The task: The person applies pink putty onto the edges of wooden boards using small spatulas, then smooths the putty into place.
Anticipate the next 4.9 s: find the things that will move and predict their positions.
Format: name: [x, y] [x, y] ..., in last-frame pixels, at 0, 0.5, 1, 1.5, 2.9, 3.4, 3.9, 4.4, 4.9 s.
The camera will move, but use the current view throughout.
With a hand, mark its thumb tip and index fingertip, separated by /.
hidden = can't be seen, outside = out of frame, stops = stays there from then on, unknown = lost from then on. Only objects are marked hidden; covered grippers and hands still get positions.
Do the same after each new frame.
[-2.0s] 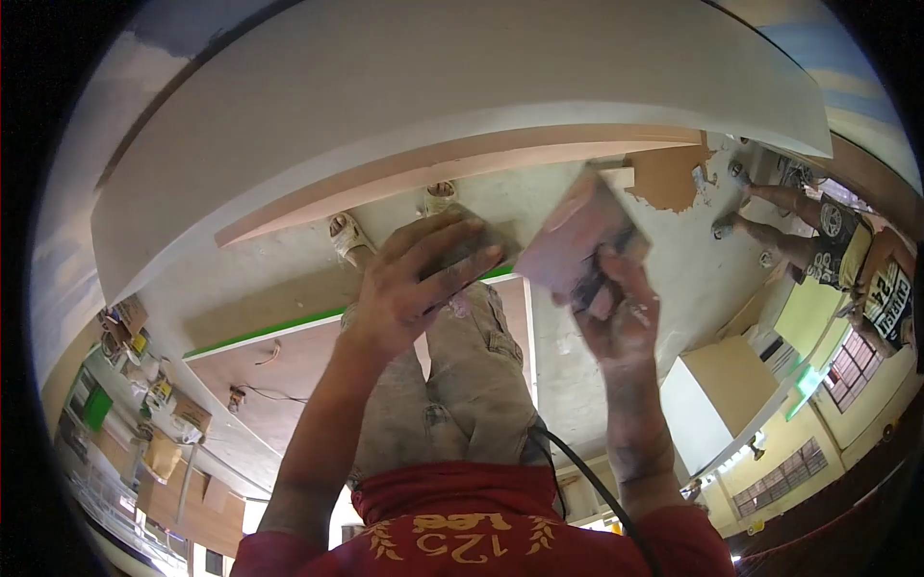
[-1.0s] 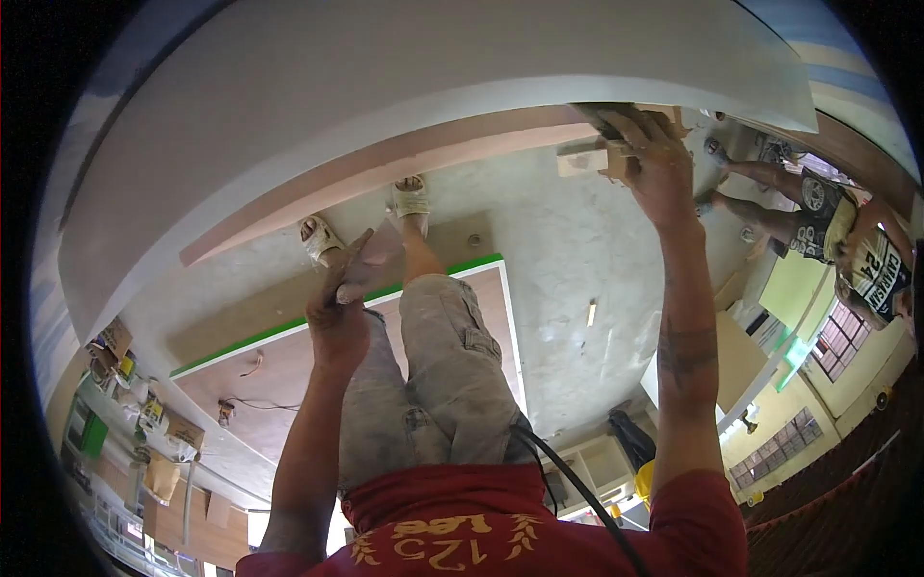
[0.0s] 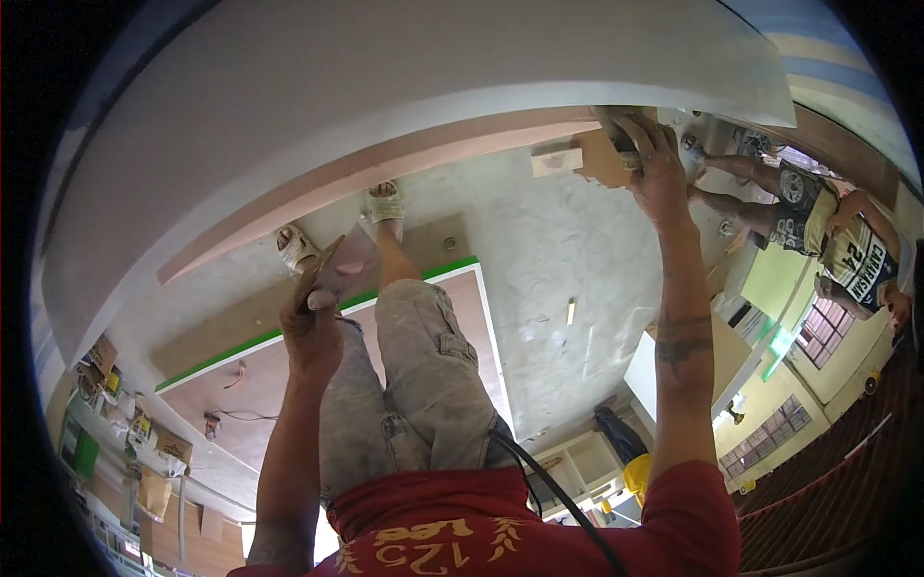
wide metal spatula loaded with pink putty: [342, 268] [345, 271] [373, 271] [512, 262] [261, 347] [243, 340] [202, 353] [194, 364] [150, 349]
metal spatula with wooden grip: [619, 128] [640, 131] [648, 135] [563, 290] [621, 124] [624, 136] [577, 133] [498, 151] [356, 201]
left hand: [322, 285]/[323, 263] [328, 286]/[326, 261] [351, 287]/[355, 268] [497, 220]/[518, 222] [231, 300]/[262, 292] [217, 299]/[251, 293] [182, 318]/[212, 316] [180, 333]/[204, 330] [138, 324]/[158, 326]
right hand: [643, 158]/[628, 120] [656, 154]/[647, 119] [671, 163]/[660, 128] [547, 339]/[545, 324] [612, 103]/[630, 104] [586, 108]/[613, 111] [533, 112]/[567, 108] [439, 130]/[486, 119] [308, 182]/[351, 160]

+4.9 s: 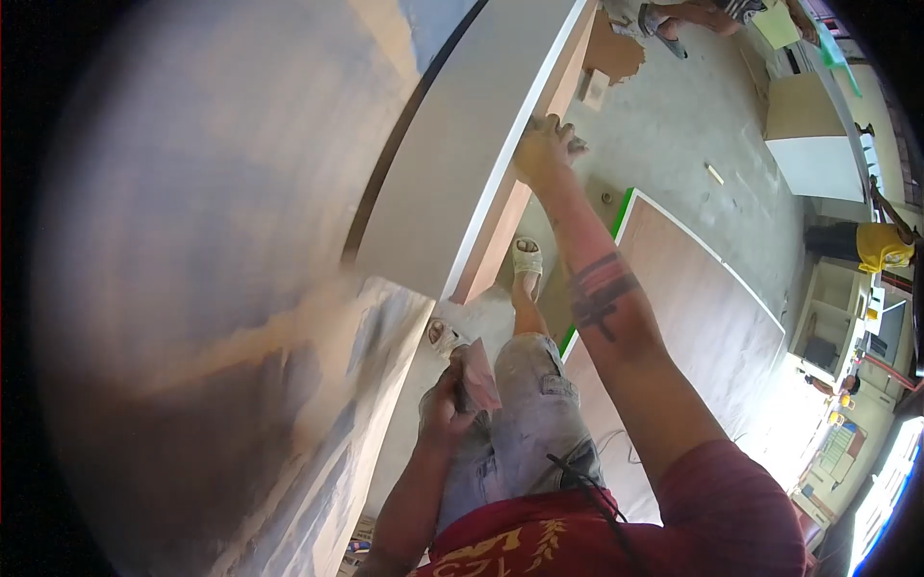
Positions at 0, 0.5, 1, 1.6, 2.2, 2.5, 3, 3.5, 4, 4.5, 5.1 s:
wide metal spatula loaded with pink putty: [476, 378] [447, 392] [439, 395] [481, 369] [530, 358] [555, 336] [552, 345] [517, 390] [441, 462] [425, 482] [418, 449]
metal spatula with wooden grip: [556, 136] [520, 216] [476, 298] [500, 394] [616, 66] [594, 3] [589, 9] [584, 43] [548, 130] [476, 259] [425, 431]
left hand: [452, 362]/[472, 354] [420, 378]/[446, 374] [414, 382]/[436, 380] [462, 362]/[489, 354] [495, 328]/[514, 328] [513, 312]/[533, 313] [515, 325]/[526, 319] [488, 370]/[499, 364] [412, 442]/[435, 441] [395, 464]/[413, 457] [395, 427]/[417, 420]
right hand: [522, 148]/[531, 124] [485, 234]/[496, 206] [451, 314]/[465, 277] [518, 436]/[481, 425] [618, 76]/[619, 44] [585, 19]/[587, 6] [580, 16]/[580, 5] [563, 50]/[569, 37] [521, 141]/[530, 120] [461, 279]/[478, 244] [449, 456]/[411, 441]

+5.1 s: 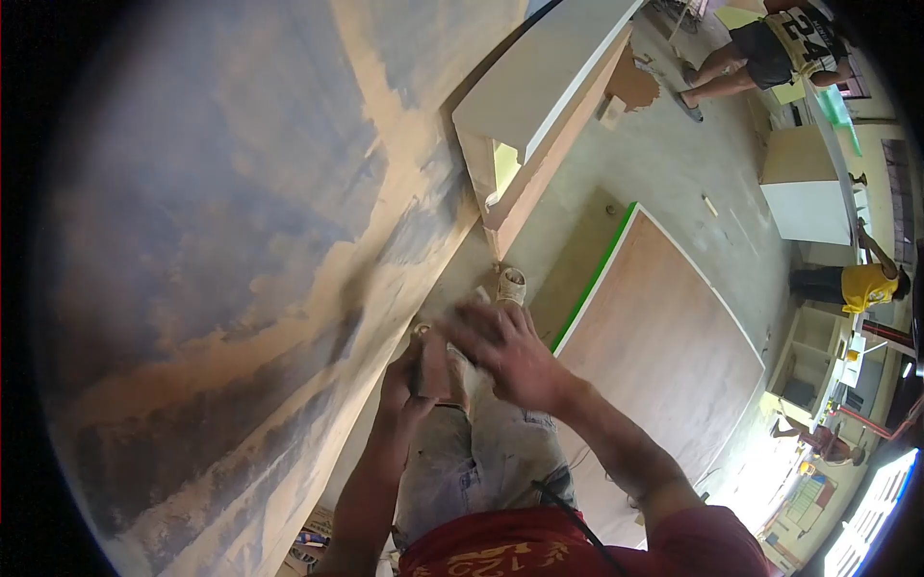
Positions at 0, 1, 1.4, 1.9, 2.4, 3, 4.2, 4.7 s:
wide metal spatula loaded with pink putty: [432, 366] [443, 351] [458, 340] [514, 288] [565, 207] [580, 228] [660, 97] [662, 72]
metal spatula with wooden grip: [459, 320] [509, 233] [539, 187] [619, 154] [599, 227] [575, 129] [672, 64] [678, 115]
left hand: [412, 336]/[438, 331] [414, 313]/[446, 314] [429, 304]/[461, 307] [487, 248]/[517, 253] [542, 165]/[561, 178] [549, 191]/[570, 204] [639, 78]/[654, 86] [641, 50]/[654, 59]
right hand: [476, 361]/[444, 325] [506, 247]/[517, 224] [533, 192]/[550, 176] [633, 149]/[620, 147] [605, 216]/[597, 217] [571, 138]/[582, 122] [682, 57]/[670, 60] [681, 106]/[676, 113]

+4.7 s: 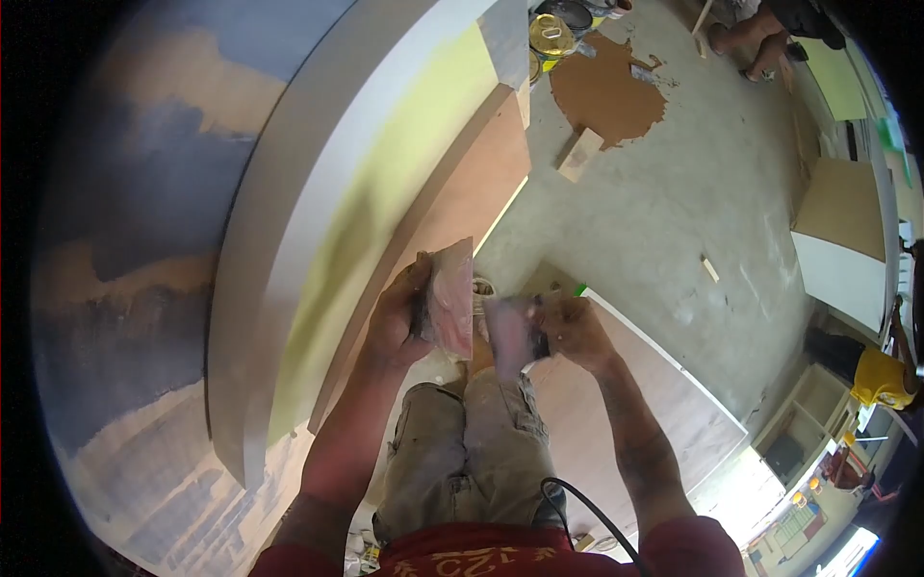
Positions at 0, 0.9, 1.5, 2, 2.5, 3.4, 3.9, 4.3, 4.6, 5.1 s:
wide metal spatula loaded with pink putty: [448, 300] [392, 390] [488, 229] [613, 153] [617, 92] [512, 173] stops
metal spatula with wooden grip: [517, 332] [557, 200] [557, 270] [671, 164] [644, 157] [527, 108] [530, 114] [558, 122] [552, 138] [560, 147]
left hand: [412, 253]/[449, 258] [354, 346]/[389, 346] [450, 210]/[476, 219] [589, 130]/[609, 139] [613, 107]/[612, 91] [512, 180]/[524, 165] stops
right hand: [532, 311]/[529, 313] [584, 204]/[581, 191] [578, 257]/[585, 282] [683, 195]/[683, 162] [670, 152]/[648, 149] [544, 116]/[532, 104] [547, 119]/[537, 107] [557, 129]/[547, 118] [559, 146]/[545, 132] [562, 156]/[551, 141]

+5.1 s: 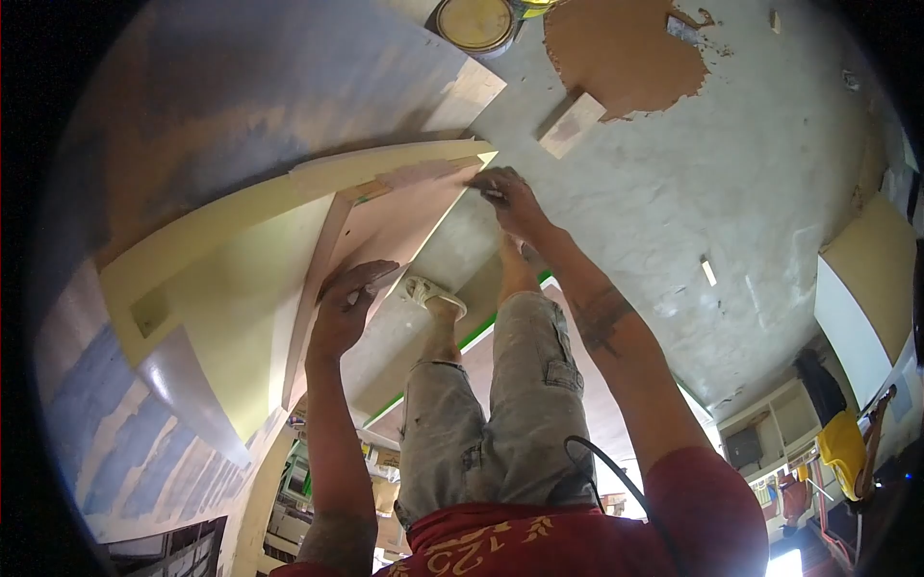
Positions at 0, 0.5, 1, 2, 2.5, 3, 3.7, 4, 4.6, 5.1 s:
wide metal spatula loaded with pink putty: [378, 284] [471, 271] [493, 291] [484, 248] [461, 235] [468, 295] [384, 288] [382, 276] [376, 273] [375, 282]
metal spatula with wooden grip: [485, 185] [519, 277] [530, 220] [558, 238] [585, 269] [534, 226] [468, 180] [470, 152] [439, 164] [424, 153]
left hand: [378, 289]/[390, 269] [442, 247]/[477, 233] [467, 249]/[503, 250] [450, 242]/[453, 237] [416, 228]/[428, 213] [454, 281]/[457, 279] [368, 282]/[369, 270] stops
right hand: [486, 196]/[471, 179] [520, 315]/[499, 306] [547, 208]/[529, 206] [574, 260]/[571, 242] [609, 262]/[596, 255] [548, 212]/[539, 208] [473, 181]/[477, 172] [467, 144]/[470, 141] [428, 154]/[432, 160] [427, 154]/[427, 145]

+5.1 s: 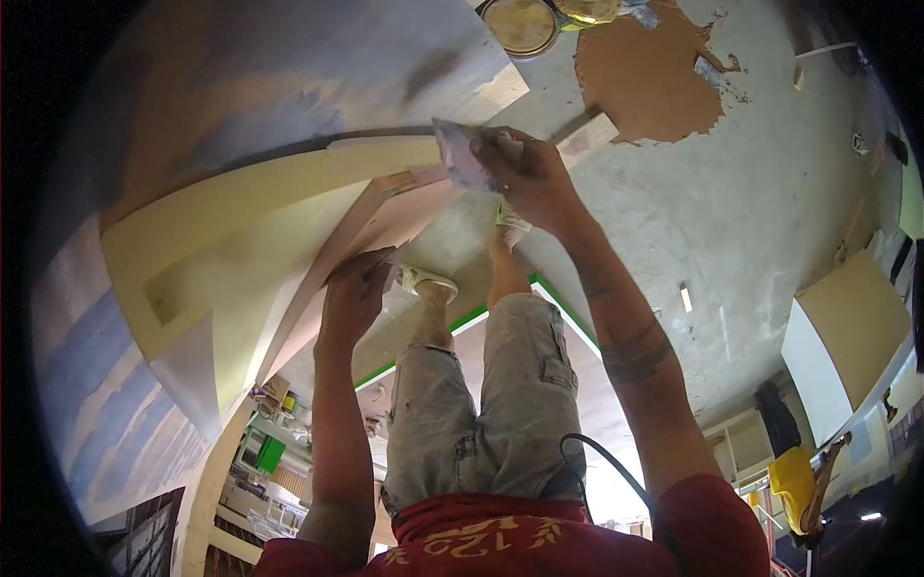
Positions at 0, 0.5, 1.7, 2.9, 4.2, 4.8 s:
wide metal spatula loaded with pink putty: [388, 273] [391, 268] [389, 266] [401, 282] [488, 278] [526, 303]
metal spatula with wooden grip: [468, 156] [464, 224] [441, 172] [466, 207] [547, 280] [433, 167]
left hand: [382, 268]/[385, 253] [384, 265]/[385, 252] [383, 265]/[383, 251] [389, 268]/[392, 265] [503, 318]/[503, 284] [511, 321]/[507, 302]
right hand: [472, 158]/[469, 147] [458, 226]/[452, 193] [438, 175]/[443, 155] [472, 188]/[461, 183] [583, 248]/[551, 221] [474, 175]/[441, 172]

